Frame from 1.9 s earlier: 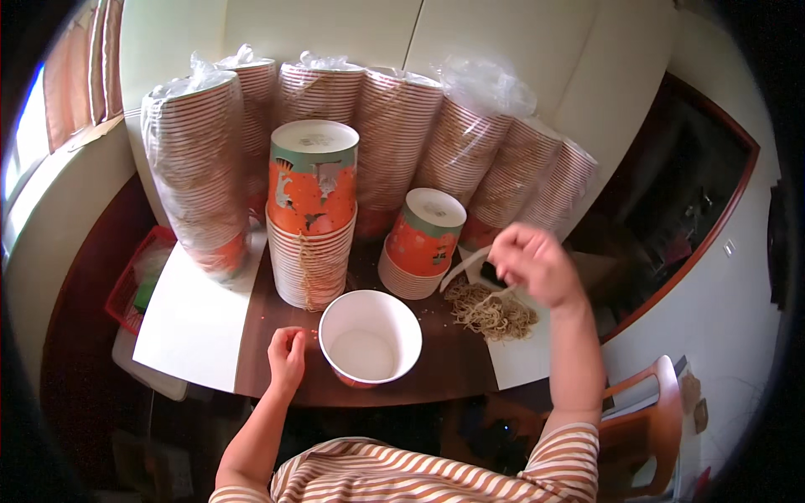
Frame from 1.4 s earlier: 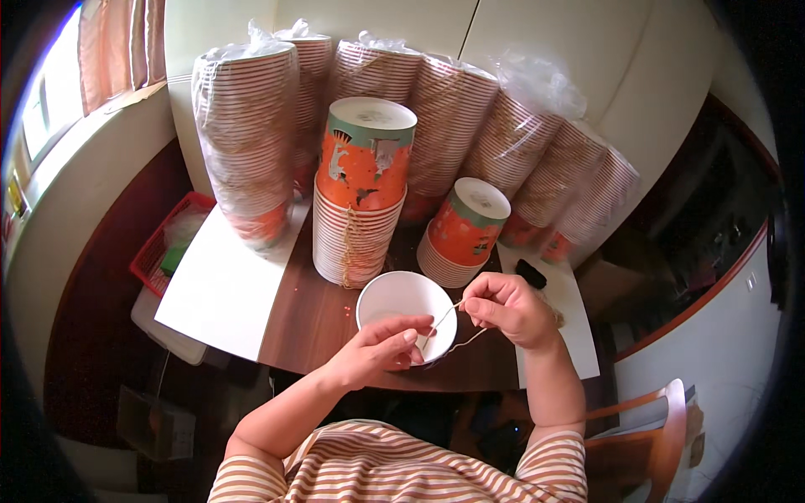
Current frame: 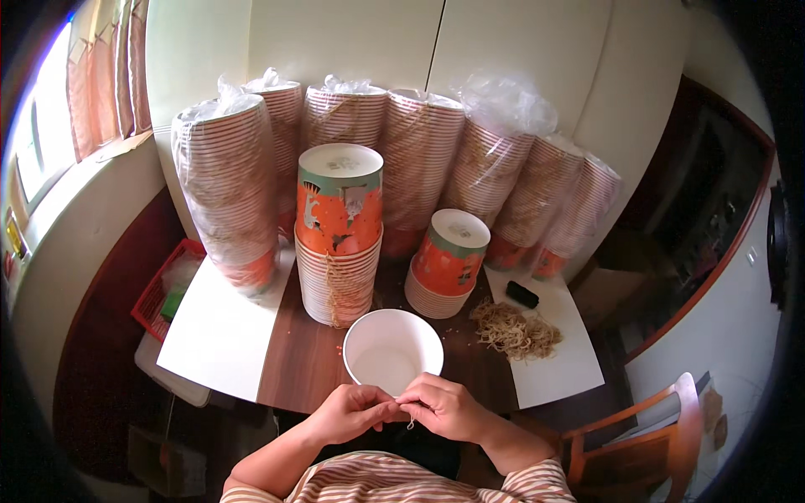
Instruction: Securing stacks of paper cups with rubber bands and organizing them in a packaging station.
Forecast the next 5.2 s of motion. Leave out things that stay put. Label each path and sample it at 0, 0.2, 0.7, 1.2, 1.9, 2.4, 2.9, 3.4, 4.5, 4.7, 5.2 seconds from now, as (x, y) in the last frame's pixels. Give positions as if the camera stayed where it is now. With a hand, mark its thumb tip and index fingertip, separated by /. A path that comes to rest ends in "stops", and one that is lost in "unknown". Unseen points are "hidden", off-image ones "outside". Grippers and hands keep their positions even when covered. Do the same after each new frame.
left hand: (393, 405)/(395, 410) (392, 404)/(394, 407) (392, 414)/(395, 406) (387, 418)/(391, 414) (388, 425)/(394, 416) (390, 423)/(394, 417) (393, 423)/(398, 415) (395, 421)/(399, 414) (387, 417)/(389, 409) (389, 424)/(389, 415) (378, 425)/(382, 416)
right hand: (404, 408)/(403, 402) (404, 404)/(405, 398) (404, 405)/(405, 399) (404, 418)/(404, 407) outside outside outside (407, 437)/(406, 398) (401, 414)/(402, 407) (403, 418)/(402, 414) (398, 418)/(397, 412)

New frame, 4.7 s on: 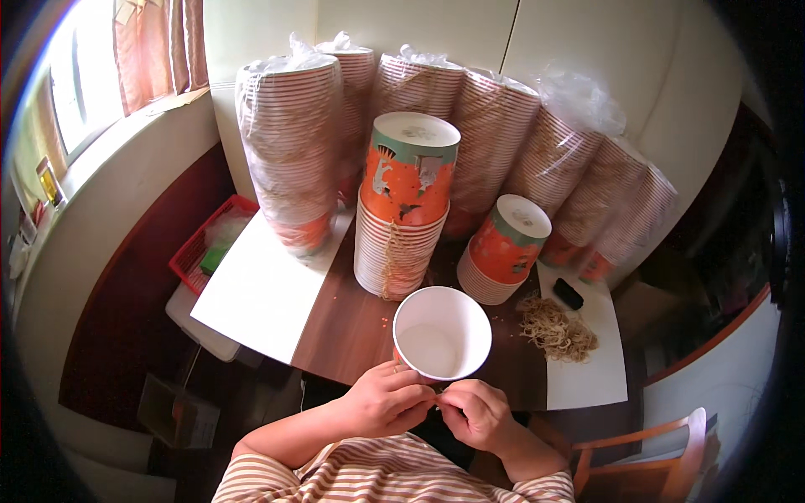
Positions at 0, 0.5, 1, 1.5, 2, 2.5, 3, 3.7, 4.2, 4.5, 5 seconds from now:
piece of tan twine: (436, 402) (433, 399) (452, 391) (450, 394) (450, 395) (452, 396) (409, 364) (408, 365) (412, 368) stops
left hand: (427, 404)/(431, 396) (416, 404)/(423, 396) (388, 314)/(392, 307) (389, 310)/(394, 304) (392, 311)/(398, 303) (391, 315)/(394, 316) (378, 359)/(385, 362) (396, 379)/(399, 381) (401, 385)/(403, 374) (402, 383)/(407, 370) (406, 382)/(419, 359)
right hand: (442, 401)/(444, 396) (437, 400)/(439, 394) (421, 311)/(424, 313) (412, 312)/(416, 311) (410, 309)/(413, 310) (415, 309)/(416, 308) (408, 395)/(408, 389) (412, 387)/(418, 384) (411, 380)/(414, 381) stops

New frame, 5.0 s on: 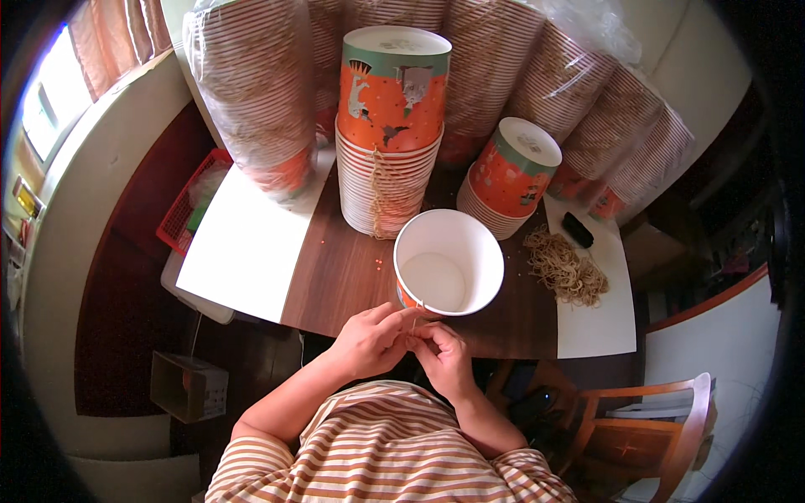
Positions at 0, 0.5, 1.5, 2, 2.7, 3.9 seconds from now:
open orange paper bucket with white interior: (448, 263) (444, 263) (433, 255) stops
left hand: (405, 336)/(418, 310) (402, 320)/(409, 307) (402, 321)/(405, 323) (401, 323)/(402, 325) (401, 328)/(404, 316) (393, 324)/(394, 321)
right hand: (413, 339)/(412, 334) (419, 331)/(423, 326) (414, 324)/(408, 321) (418, 319)/(409, 314) (418, 319)/(410, 315) (424, 314)/(420, 311)

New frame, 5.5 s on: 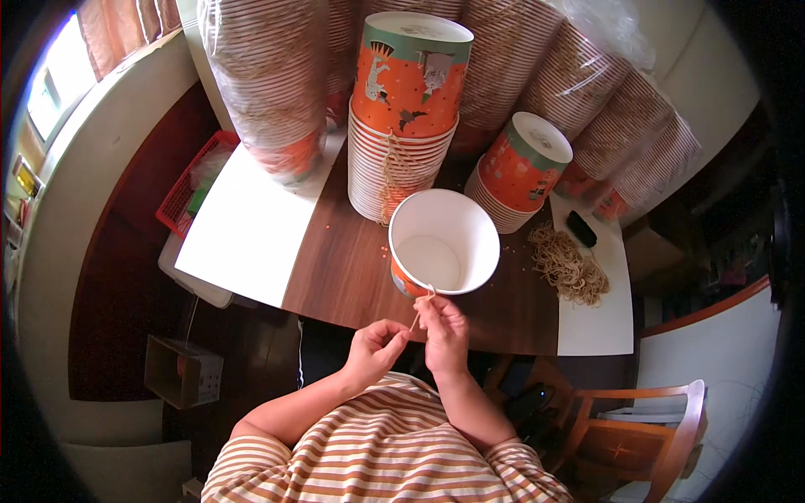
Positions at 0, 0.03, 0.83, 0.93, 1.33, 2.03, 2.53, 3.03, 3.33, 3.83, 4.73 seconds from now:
piece of tan twine: (416, 318) (418, 318) (417, 318) (416, 320) (418, 325) (420, 332) (426, 312) (423, 341) (420, 357) (425, 307) (436, 305)
left hand: (404, 331)/(407, 332) (405, 334)/(407, 335) (404, 335)/(407, 337) (404, 336)/(407, 338) (407, 339)/(409, 341) (394, 355)/(404, 357) (384, 365)/(387, 374) (369, 349)/(381, 366) (374, 358)/(378, 370) (391, 338)/(400, 354) (395, 353)/(397, 363)
right hand: (421, 304)/(417, 299) (424, 300)/(420, 295) (427, 293)/(419, 293) (427, 291)/(418, 291) (430, 287)/(420, 291) (450, 283)/(441, 286) (368, 381)/(371, 336) (429, 338)/(433, 340) (433, 362)/(433, 343) (403, 346)/(400, 337) (404, 361)/(393, 328)

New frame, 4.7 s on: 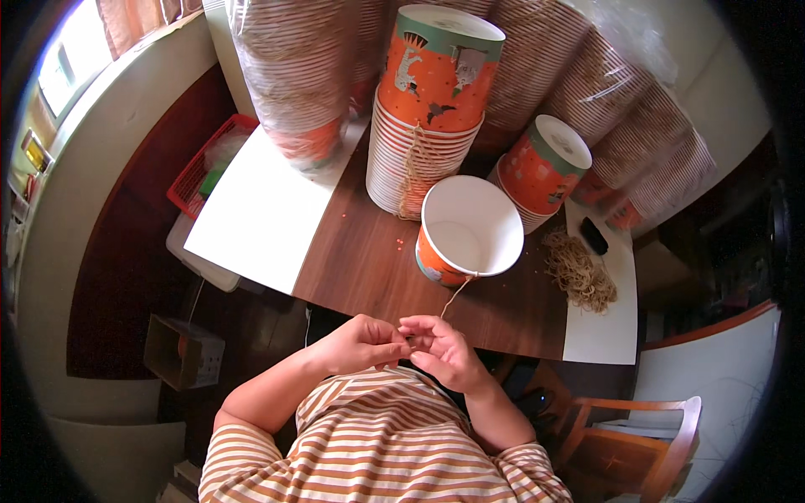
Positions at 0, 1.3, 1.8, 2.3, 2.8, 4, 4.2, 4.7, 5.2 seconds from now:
open orange paper bucket with white interior: (469, 230) (469, 230) (469, 230) (469, 230) (462, 258) (448, 280) (451, 280) (463, 273) (451, 282)
piece of tan twine: (450, 301) (447, 304) (449, 302) (452, 303) (467, 312) hidden hidden (509, 254) (466, 252)
left hand: (405, 347)/(407, 357) (404, 353)/(404, 347) (402, 352)/(405, 345) (446, 293)/(449, 286) (450, 206)/(451, 203) (437, 231)/(425, 229) (446, 231)/(425, 230) (408, 263)/(416, 252) (401, 265)/(410, 243)
right hand: (414, 355)/(406, 321) (415, 349)/(420, 343) (416, 353)/(419, 346) (458, 319)/(462, 317) (501, 271)/(504, 268) (496, 290)/(500, 286) (496, 290)/(500, 286) (517, 257)/(523, 254) (471, 255)/(472, 253)

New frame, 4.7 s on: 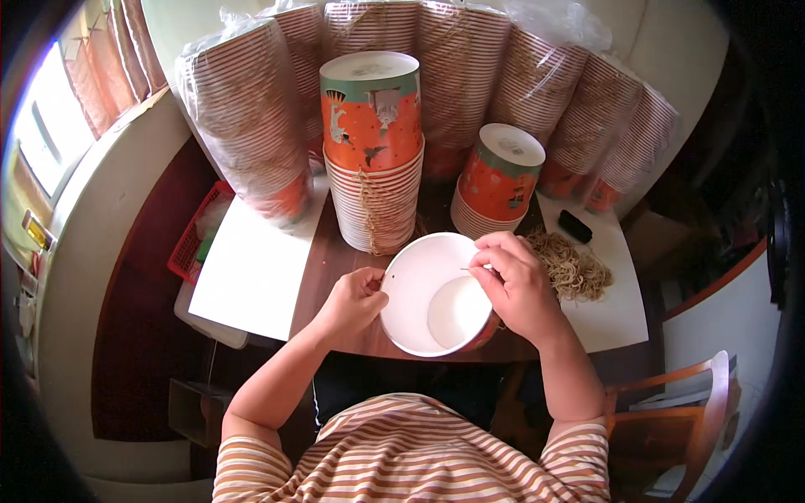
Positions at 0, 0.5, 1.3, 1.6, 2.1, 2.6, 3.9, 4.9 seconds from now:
open orange paper bucket with white interior: (439, 294) (428, 305) (430, 312) (430, 312) (431, 312) (436, 312) (418, 282) (418, 283)
piece of tan twine: (467, 268) (426, 275) (468, 281) (468, 281) (466, 279) (469, 275) (396, 320) (404, 290)
left hand: (384, 296)/(391, 283) (376, 299)/(382, 277) (371, 285)/(384, 284) (371, 285)/(385, 284) (373, 291)/(381, 281) (373, 298)/(377, 302) (378, 329)/(386, 326) (381, 333)/(382, 330)
right hand: (475, 269)/(480, 265) (430, 277)/(432, 275) (395, 283)/(398, 284) (396, 283)/(398, 286) (390, 285)/(394, 288) (390, 297)/(399, 287) (406, 319)/(394, 311) (401, 327)/(401, 321)

